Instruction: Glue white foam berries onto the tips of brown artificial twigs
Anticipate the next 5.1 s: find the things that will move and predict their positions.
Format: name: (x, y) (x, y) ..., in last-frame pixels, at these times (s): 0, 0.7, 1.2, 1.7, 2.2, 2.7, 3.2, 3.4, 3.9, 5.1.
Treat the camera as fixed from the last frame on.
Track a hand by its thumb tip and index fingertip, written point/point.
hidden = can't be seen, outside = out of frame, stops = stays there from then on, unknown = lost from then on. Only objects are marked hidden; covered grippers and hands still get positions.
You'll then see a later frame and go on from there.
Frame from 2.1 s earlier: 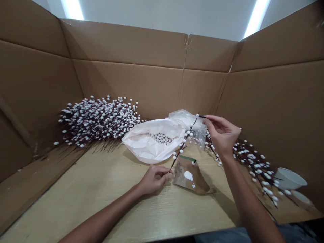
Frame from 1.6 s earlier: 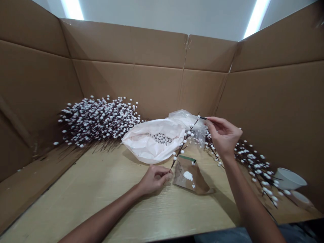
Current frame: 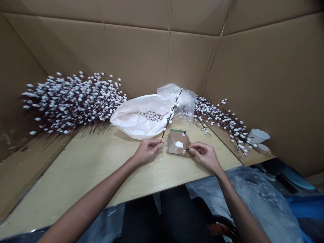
brown twig with white berries: (171, 115) (173, 115) (172, 115) (171, 113) (162, 111) (145, 107) (139, 107) (139, 103) (164, 27) (204, 17)
left hand: (163, 145)/(165, 144) (164, 146)/(166, 145) (163, 146)/(165, 145) (163, 145)/(165, 143) (162, 142)/(163, 145) (154, 137)/(156, 141) (150, 135)/(150, 143) (152, 135)/(152, 136) (146, 127)/(144, 129) (152, 100)/(150, 97)
right hand: (191, 149)/(189, 149) (187, 147)/(182, 152) (185, 150)/(181, 155) (188, 149)/(181, 150) (180, 127)/(183, 129) (153, 126)/(150, 126) (140, 126)/(142, 132) (141, 122)/(144, 128) (161, 71)/(162, 80) (189, 59)/(189, 65)

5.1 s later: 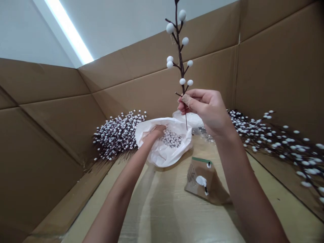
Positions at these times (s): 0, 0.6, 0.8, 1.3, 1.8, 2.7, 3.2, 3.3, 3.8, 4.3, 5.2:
brown twig with white berries: (181, 63) (168, 60) (163, 61) (142, 72) (122, 82) (118, 92) (119, 91) (119, 91) (120, 93) (122, 95) (124, 89)
white foam berry: hidden hidden (166, 127) (146, 118) (145, 119) (146, 122) (145, 123) (145, 123) (147, 123) (149, 123) (145, 122)
left hand: (171, 125)/(169, 122) (172, 132)/(171, 130) (167, 128)/(169, 126) (143, 118)/(146, 113) (142, 120)/(145, 114) (144, 121)/(146, 120) (145, 123)/(146, 120) (145, 124)/(146, 120) (146, 124)/(147, 119) (150, 124)/(149, 120) (144, 127)/(145, 113)
right hand: (180, 97)/(180, 103) (175, 102)/(175, 108) (172, 104)/(172, 110) (160, 112)/(160, 117) (150, 120)/(148, 122) (151, 125)/(148, 125) (149, 124)/(146, 125) (149, 123)/(146, 124) (150, 123)/(146, 125) (154, 124)/(147, 125) (149, 123)/(148, 125)

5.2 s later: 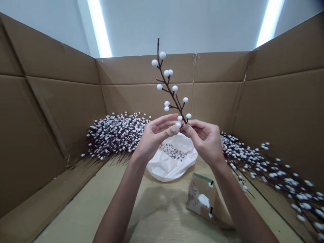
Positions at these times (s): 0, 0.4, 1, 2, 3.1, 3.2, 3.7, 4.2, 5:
brown twig with white berries: (169, 90) (153, 107) (149, 111) (143, 106) (142, 107) (144, 107) (161, 116) (167, 118) (171, 119)
white foam berry: (179, 125) (165, 133) (159, 136) (143, 139) (139, 143) (140, 143) (153, 147) (161, 149) (164, 149)
white foam berry: hidden hidden hidden hidden (170, 146) (172, 140) (186, 124) (192, 122) (193, 123)
left hand: (178, 129)/(178, 117) (161, 116)/(163, 113) (158, 118)/(159, 119) (153, 118)/(151, 118) (151, 120)/(152, 123) (153, 122)/(154, 124) (169, 129)/(168, 129) (175, 130)/(175, 131) (178, 130)/(178, 132)
right hand: (182, 127)/(180, 128) (171, 137)/(168, 138) (167, 140)/(163, 140) (175, 156)/(169, 157) (170, 145)/(168, 144) (172, 140)/(169, 138) (187, 126)/(185, 120) (191, 126)/(191, 117) (192, 125)/(190, 121)

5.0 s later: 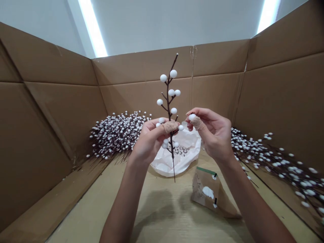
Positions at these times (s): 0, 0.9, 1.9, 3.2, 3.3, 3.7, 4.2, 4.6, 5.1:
brown twig with white berries: (169, 115) (174, 115) (180, 121) (174, 123) (174, 124) (174, 124) (173, 124) (172, 125) (175, 122)
white foam berry: (192, 117) (196, 115) (191, 123) (184, 125) (183, 125) (182, 126) (180, 126) (179, 126) (182, 126)
left hand: (177, 125)/(177, 127) (180, 128)/(180, 130) (187, 134)/(184, 137) (186, 135)/(177, 140) (186, 136)/(177, 140) (187, 135)/(179, 139) (187, 133)/(180, 136) (186, 132)/(179, 137) (185, 134)/(182, 136)
right hand: (191, 119)/(188, 116) (197, 118)/(196, 112) (193, 121)/(192, 120) (186, 123)/(185, 122) (185, 124)/(184, 123) (184, 124)/(182, 124) (182, 124)/(180, 124) (181, 125)/(179, 124) (184, 123)/(181, 123)

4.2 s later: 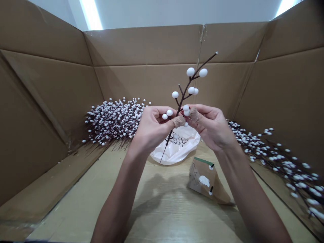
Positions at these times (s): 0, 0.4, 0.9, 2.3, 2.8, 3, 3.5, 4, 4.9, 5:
brown twig with white berries: (179, 109) (178, 110) (181, 107) (147, 114) (150, 117) (148, 117) (146, 111) (153, 122) (167, 129) (169, 128)
white foam berry: (187, 112) (186, 112) (189, 112) (158, 111) (160, 113) (159, 114) (157, 118) (164, 128) hidden hidden
left hand: (194, 119)/(185, 123) (193, 119)/(184, 124) (192, 121)/(187, 123) (146, 93)/(145, 94) (149, 95)/(148, 95) (150, 96)/(148, 94) (153, 98)/(151, 96) (164, 105)/(162, 103) (185, 111)/(183, 112) (187, 112)/(184, 111)
right hand: (189, 110)/(186, 109) (188, 111)/(184, 110) (192, 108)/(188, 109) (163, 153)/(169, 160) (164, 163)/(166, 163) (174, 138)/(174, 144) unknown

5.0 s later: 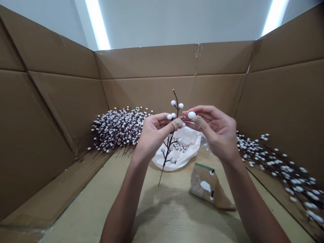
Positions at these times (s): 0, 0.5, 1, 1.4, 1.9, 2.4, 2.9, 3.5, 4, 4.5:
brown twig with white berries: (171, 136) (171, 136) (170, 135) (171, 134) (171, 134) (172, 134) (171, 135) (172, 142) (169, 142) (157, 136)
white foam berry: (192, 115) (190, 117) (187, 119) (187, 119) (185, 120) (185, 119) (184, 120) (181, 123) (176, 125) (165, 126)
left hand: (186, 122)/(184, 121) (186, 124)/(182, 123) (187, 124)/(183, 126) (184, 125)/(183, 126) (187, 124)/(183, 125) (189, 123)/(185, 123) (187, 126)/(184, 124) (176, 127)/(175, 114) (172, 115)/(170, 113) (162, 111)/(162, 112)
right hand: (193, 118)/(191, 112) (191, 121)/(190, 114) (187, 122)/(187, 116) (186, 122)/(186, 117) (184, 123)/(184, 119) (185, 121)/(185, 117) (184, 121)/(184, 118) (182, 125)/(180, 121) (178, 130)/(174, 126) (178, 133)/(176, 136)

